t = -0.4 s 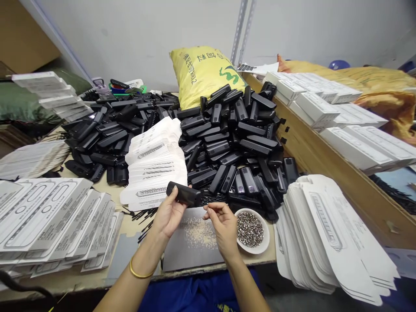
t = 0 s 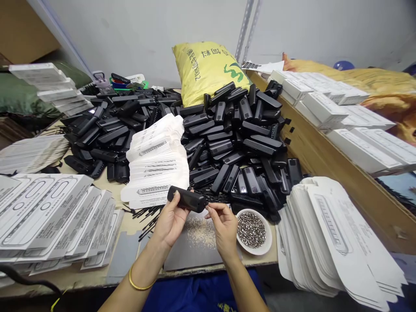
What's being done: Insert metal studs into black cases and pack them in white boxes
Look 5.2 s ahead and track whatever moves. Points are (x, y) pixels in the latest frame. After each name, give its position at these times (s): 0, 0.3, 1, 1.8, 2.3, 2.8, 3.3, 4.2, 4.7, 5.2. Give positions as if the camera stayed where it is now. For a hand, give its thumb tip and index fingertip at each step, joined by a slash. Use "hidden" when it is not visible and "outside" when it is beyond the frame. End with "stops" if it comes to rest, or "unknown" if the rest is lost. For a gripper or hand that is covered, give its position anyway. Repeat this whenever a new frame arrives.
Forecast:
black plastic case: (187, 198) (187, 200) (189, 203) (191, 209) (197, 201) hidden hidden hidden hidden hidden
white printed box: (151, 192) (151, 192) (151, 192) (151, 192) (151, 192) (157, 192) (164, 212) (204, 255) (197, 258) (198, 251)
left hand: (179, 193)/(182, 187) (180, 194)/(183, 188) (184, 195)/(183, 192) (183, 201)/(180, 196) (199, 192)/(197, 188) (158, 197)/(157, 184) (179, 216)/(184, 208) (205, 216)/(201, 202) (208, 223)/(187, 197) (201, 247)/(193, 215)
right hand: (210, 208)/(209, 206) (212, 208)/(208, 209) (214, 212)/(212, 212) (215, 220)/(209, 225) (241, 213)/(237, 215) (178, 202)/(177, 202) (196, 193)/(199, 194) (205, 208)/(203, 203) (206, 201)/(206, 205) unknown

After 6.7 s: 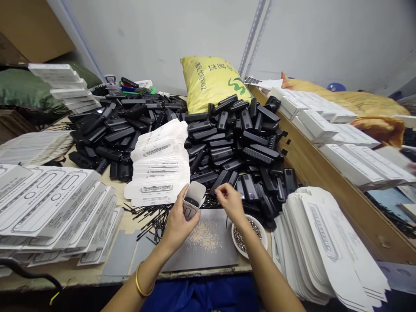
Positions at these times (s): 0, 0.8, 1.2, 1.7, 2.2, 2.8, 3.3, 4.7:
white printed box: (192, 203) (191, 204) (190, 208) outside hidden hidden hidden hidden
black plastic case: hidden hidden hidden hidden hidden (186, 191) (190, 203) (200, 228)
left hand: (198, 210)/(188, 186) (200, 212)/(193, 193) (199, 219)/(191, 199) (62, 177)/(40, 160) (207, 187)/(210, 181) (196, 194)/(191, 183) (189, 197)/(192, 193) (207, 225)/(203, 210)
right hand: (216, 191)/(216, 193) (196, 205)/(193, 205) (196, 218)/(191, 211) (247, 225)/(243, 226) (246, 223)/(244, 224) (218, 213)/(217, 210) (214, 215)/(211, 216) (232, 217)/(230, 217)

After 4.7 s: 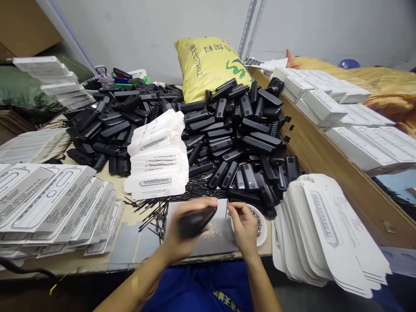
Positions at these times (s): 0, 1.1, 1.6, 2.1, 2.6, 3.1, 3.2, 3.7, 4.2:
black plastic case: (195, 222) (205, 206) (205, 206) (205, 206) hidden hidden hidden (200, 203) (189, 210)
white printed box: (155, 183) (155, 185) (164, 191) (153, 209) (190, 235) (189, 243) (184, 248) (170, 201) (177, 220)
left hand: (202, 219)/(199, 204) (166, 203)/(167, 192) (170, 188)/(164, 187) (173, 192)/(182, 194) (194, 202)/(192, 188) (200, 211)/(184, 187) (197, 206)/(183, 188) (179, 216)/(171, 194) (178, 228)/(188, 202)
right hand: (230, 209)/(227, 210) (171, 194)/(174, 190) (188, 185)/(189, 183) (185, 184)/(191, 185) (196, 192)/(194, 196) (200, 193)/(200, 197) (199, 198)/(197, 200) (203, 211)/(203, 200) (198, 204)/(188, 200)

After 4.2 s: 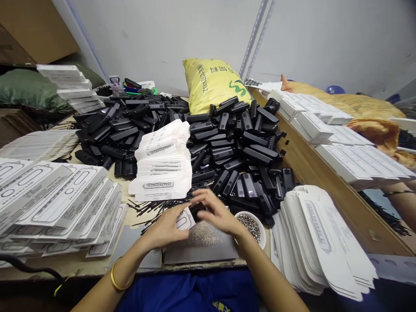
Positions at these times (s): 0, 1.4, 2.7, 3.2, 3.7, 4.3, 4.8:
white printed box: (184, 220) (197, 202) (12, 199) hidden hidden hidden hidden
black plastic case: hidden hidden hidden hidden (198, 155) (195, 197) (194, 196)
left hand: (184, 229)/(193, 204) (205, 215)/(195, 190) (64, 189)/(45, 173) (181, 184)/(183, 179) (203, 162)/(201, 158) (194, 192)/(195, 189) (197, 200)/(194, 192)
right hand: (204, 206)/(196, 202) (201, 201)/(197, 201) (225, 215)/(222, 212) (242, 224)/(241, 227) (241, 213)/(240, 215) (218, 210)/(214, 211) (219, 210)/(219, 209)

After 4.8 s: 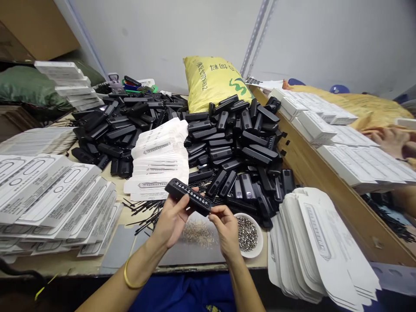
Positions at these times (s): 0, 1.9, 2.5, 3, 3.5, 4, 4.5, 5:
black plastic case: (188, 197) hidden hidden (211, 211) (213, 201) hidden hidden hidden
white printed box: (151, 186) (189, 242) (188, 250) (184, 269) (175, 217) (180, 200) (189, 193) (185, 196)
left hand: (190, 201)/(188, 193) (201, 211)/(199, 196) (201, 219)/(186, 193) (180, 258)/(184, 239) (176, 228)/(174, 206) (185, 208)/(177, 189) (195, 204)/(183, 179) (196, 207)/(189, 183)
right hand: (214, 212)/(214, 211) (203, 198)/(200, 202) (204, 196)/(201, 203) (195, 217)/(188, 218) (211, 199)/(216, 189) (199, 193)/(201, 197) (208, 181)/(213, 171) (191, 192)/(190, 192)

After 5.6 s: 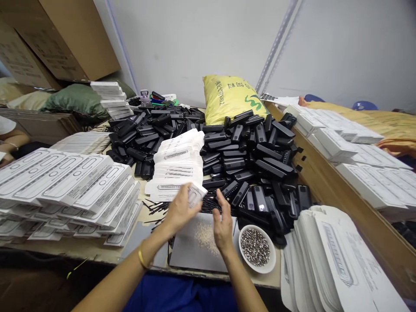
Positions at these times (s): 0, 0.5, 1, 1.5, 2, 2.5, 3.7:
black plastic case: hidden (217, 185) (216, 182) (210, 193) (200, 201) (201, 206) (217, 198)
left hand: (204, 206)/(199, 190) (151, 170)/(146, 161) (227, 200)/(224, 192) (216, 200)/(214, 191) (199, 195)/(201, 192) (200, 199)/(203, 196) (179, 195)/(177, 186)
right hand: (211, 210)/(212, 193) (252, 238)/(249, 241) (251, 238)/(249, 241) (247, 228)/(245, 230) (221, 215)/(221, 212) (223, 216)/(220, 216) (187, 200)/(188, 194)

